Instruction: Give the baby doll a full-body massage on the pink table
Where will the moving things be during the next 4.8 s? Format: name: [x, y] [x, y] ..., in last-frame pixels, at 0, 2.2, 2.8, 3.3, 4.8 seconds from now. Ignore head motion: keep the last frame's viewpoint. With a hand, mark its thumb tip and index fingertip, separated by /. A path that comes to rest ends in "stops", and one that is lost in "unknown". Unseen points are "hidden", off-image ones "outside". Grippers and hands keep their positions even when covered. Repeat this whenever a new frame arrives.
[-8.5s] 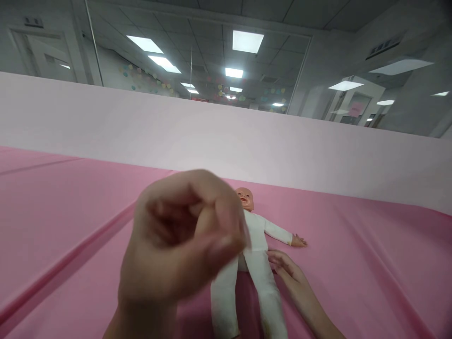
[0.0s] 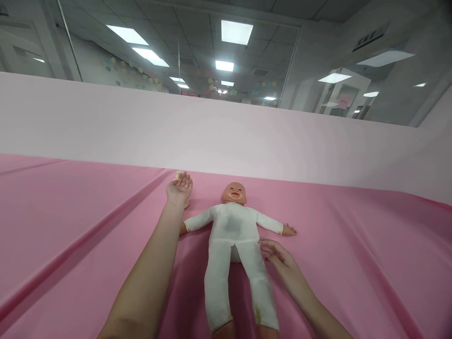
left hand: [180, 181]/[180, 174] [226, 188]/[234, 190] [231, 192]/[233, 184] [230, 191]/[234, 184] [233, 195]/[238, 186]

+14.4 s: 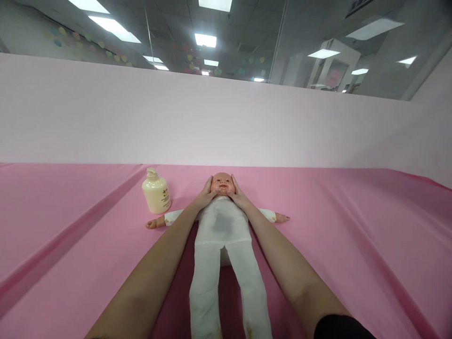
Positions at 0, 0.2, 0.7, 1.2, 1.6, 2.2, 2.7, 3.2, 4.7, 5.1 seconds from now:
left hand: [218, 188]/[212, 176] [218, 188]/[212, 176] [218, 189]/[212, 178] [215, 196]/[208, 187] [214, 198]/[207, 190] [214, 203]/[213, 188] [209, 194]/[212, 189] [154, 168]/[160, 161] [149, 168]/[151, 165] [171, 167]/[179, 161]
right hand: [227, 189]/[234, 174] [228, 189]/[234, 174] [232, 186]/[233, 176] [231, 192]/[236, 180] [230, 197]/[236, 185] [231, 201]/[235, 185] [233, 201]/[236, 186] [234, 200]/[236, 186] [235, 200]/[236, 187] [244, 193]/[239, 184]

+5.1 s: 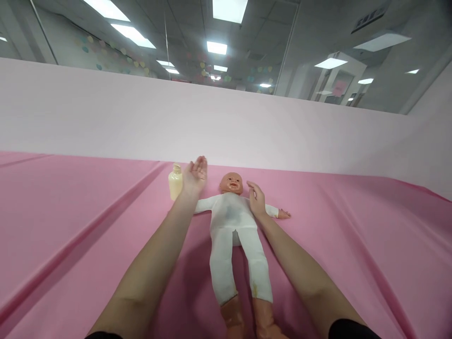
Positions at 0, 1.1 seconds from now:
right hand: [252, 188]/[247, 181] [230, 216]/[229, 198]

